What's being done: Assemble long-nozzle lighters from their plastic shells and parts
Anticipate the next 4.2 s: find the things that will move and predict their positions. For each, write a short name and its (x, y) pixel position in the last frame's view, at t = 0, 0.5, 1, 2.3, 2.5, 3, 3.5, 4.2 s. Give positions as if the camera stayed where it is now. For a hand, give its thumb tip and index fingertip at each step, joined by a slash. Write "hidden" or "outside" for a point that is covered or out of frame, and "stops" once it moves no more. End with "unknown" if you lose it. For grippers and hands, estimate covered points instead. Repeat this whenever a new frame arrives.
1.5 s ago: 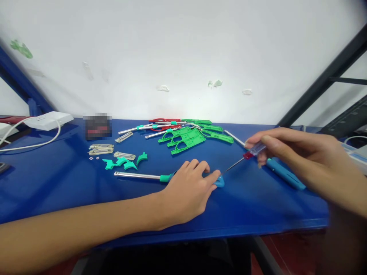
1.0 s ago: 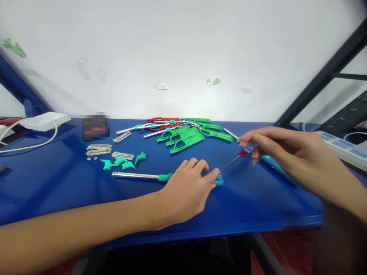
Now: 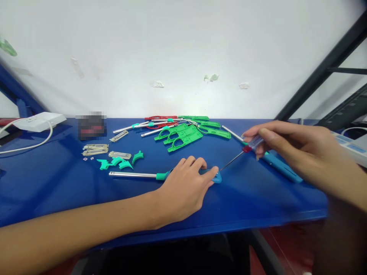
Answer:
blue long-nozzle lighter: (165, 176) (166, 177) (166, 177) (165, 176) (165, 176) (169, 177) (197, 171) (202, 145)
small screwdriver with red and clear handle: (245, 150) (242, 153) (234, 156) (236, 159) (237, 157) (229, 149) (225, 156) (225, 156)
left hand: (211, 180)/(217, 171) (211, 181)/(218, 171) (211, 181)/(218, 171) (211, 181)/(218, 171) (210, 181)/(218, 171) (208, 188)/(222, 175) (236, 225)/(250, 225) (228, 196)/(235, 198)
right hand: (255, 133)/(245, 138) (255, 138)/(241, 145) (233, 148)/(239, 145) (226, 143)/(256, 159) (235, 138)/(267, 159) (233, 145)/(235, 149) (218, 175)/(200, 166) (211, 155)/(208, 167)

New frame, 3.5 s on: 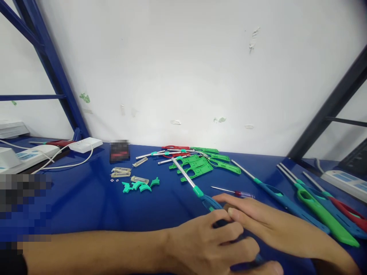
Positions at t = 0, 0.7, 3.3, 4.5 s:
blue long-nozzle lighter: (210, 203) (214, 179) (224, 163) (305, 195)
left hand: (250, 272)/(266, 274) (240, 235)/(247, 237) (221, 224)/(250, 211) (217, 212)/(236, 204)
right hand: (230, 210)/(212, 199) (222, 190)/(220, 201) (236, 171)/(239, 164) outside/(327, 132)

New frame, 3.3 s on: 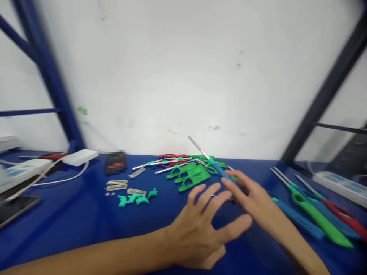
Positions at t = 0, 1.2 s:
blue long-nozzle lighter: (221, 171) (298, 201)
left hand: (221, 236)/(248, 220) (217, 223)/(234, 213)
right hand: (233, 179)/(235, 172) outside/(311, 140)

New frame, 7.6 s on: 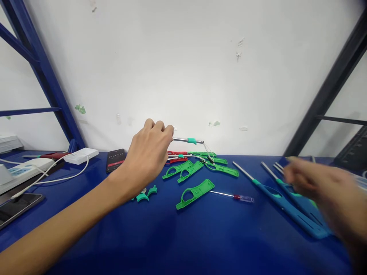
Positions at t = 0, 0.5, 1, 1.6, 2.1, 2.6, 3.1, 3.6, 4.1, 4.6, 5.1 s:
small screwdriver with red and clear handle: (236, 197) (232, 188) (236, 191) stops
green lighter shell half: (196, 192) (196, 192) (196, 192) (195, 222) (206, 205) (207, 204) (207, 204) (207, 204) (203, 206) (205, 203) (205, 203)
metal nozzle tube with teal collar and wires: (185, 140) (186, 138) (193, 142) (194, 142) (196, 145) (207, 159) (211, 164) (198, 188) (190, 201) (193, 200) (194, 200)
left hand: (160, 140)/(166, 140) (163, 137)/(167, 139) (171, 139)/(173, 142) (172, 139)/(174, 141) (176, 143)/(177, 144) (185, 153)/(188, 156) (192, 159)/(193, 160) (194, 187)/(192, 192) (190, 214)/(186, 206) (185, 204)/(186, 202) (172, 177)/(178, 181)
right hand: (270, 170)/(269, 192) (232, 194)/(228, 192) (217, 198)/(208, 183) (202, 231)/(189, 207) (225, 199)/(224, 196) (236, 171)/(230, 162) (234, 173)/(234, 188) (217, 186)/(222, 202) (207, 196)/(209, 210) (210, 193)/(211, 206) (212, 193)/(213, 206)

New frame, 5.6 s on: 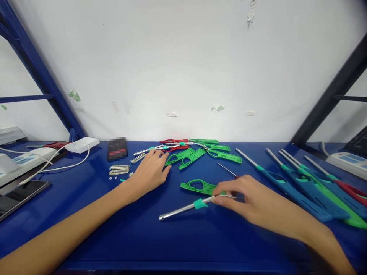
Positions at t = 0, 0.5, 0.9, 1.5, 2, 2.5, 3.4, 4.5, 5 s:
metal nozzle tube with teal collar and wires: (192, 205) (191, 205) (191, 204) (198, 187) (196, 181) (186, 170) (186, 172) (186, 176) (190, 178)
green lighter shell half: (227, 157) (227, 157) (227, 157) (227, 157) (227, 157) (227, 157) (230, 143) (218, 214) (217, 210)
left hand: (169, 165)/(170, 159) (165, 165)/(165, 165) (164, 164)/(164, 166) (165, 164)/(165, 167) (186, 177)/(187, 169) (186, 173)/(190, 169) (187, 176)/(193, 171) (186, 178)/(193, 171) (188, 181)/(194, 175)
right hand: (212, 197)/(212, 206) (211, 198)/(211, 207) (211, 196)/(212, 206) (218, 176)/(217, 184) (212, 174)/(212, 181) (222, 148)/(220, 147) (229, 148)/(232, 146) (218, 204)/(219, 207) (235, 170)/(224, 172)

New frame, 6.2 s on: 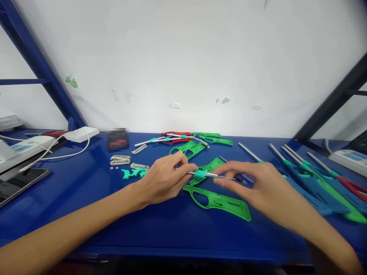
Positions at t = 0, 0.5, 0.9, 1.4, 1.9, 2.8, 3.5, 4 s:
metal nozzle tube with teal collar and wires: (194, 174) (191, 173) (189, 179) (188, 183) (189, 177) (188, 183) (188, 187) (187, 184)
left hand: (190, 172)/(197, 170) (186, 173)/(200, 169) (193, 184)/(197, 180) (189, 188)/(186, 189) (188, 180)/(197, 175) (186, 186)/(191, 185) (186, 190)/(190, 188) (186, 187)/(190, 184)
right hand: (215, 179)/(213, 178) (211, 178)/(212, 185) (204, 184)/(209, 198) (203, 190)/(214, 202) (207, 182)/(206, 187) (200, 185)/(206, 199) (201, 184)/(203, 193) (200, 183)/(202, 189)

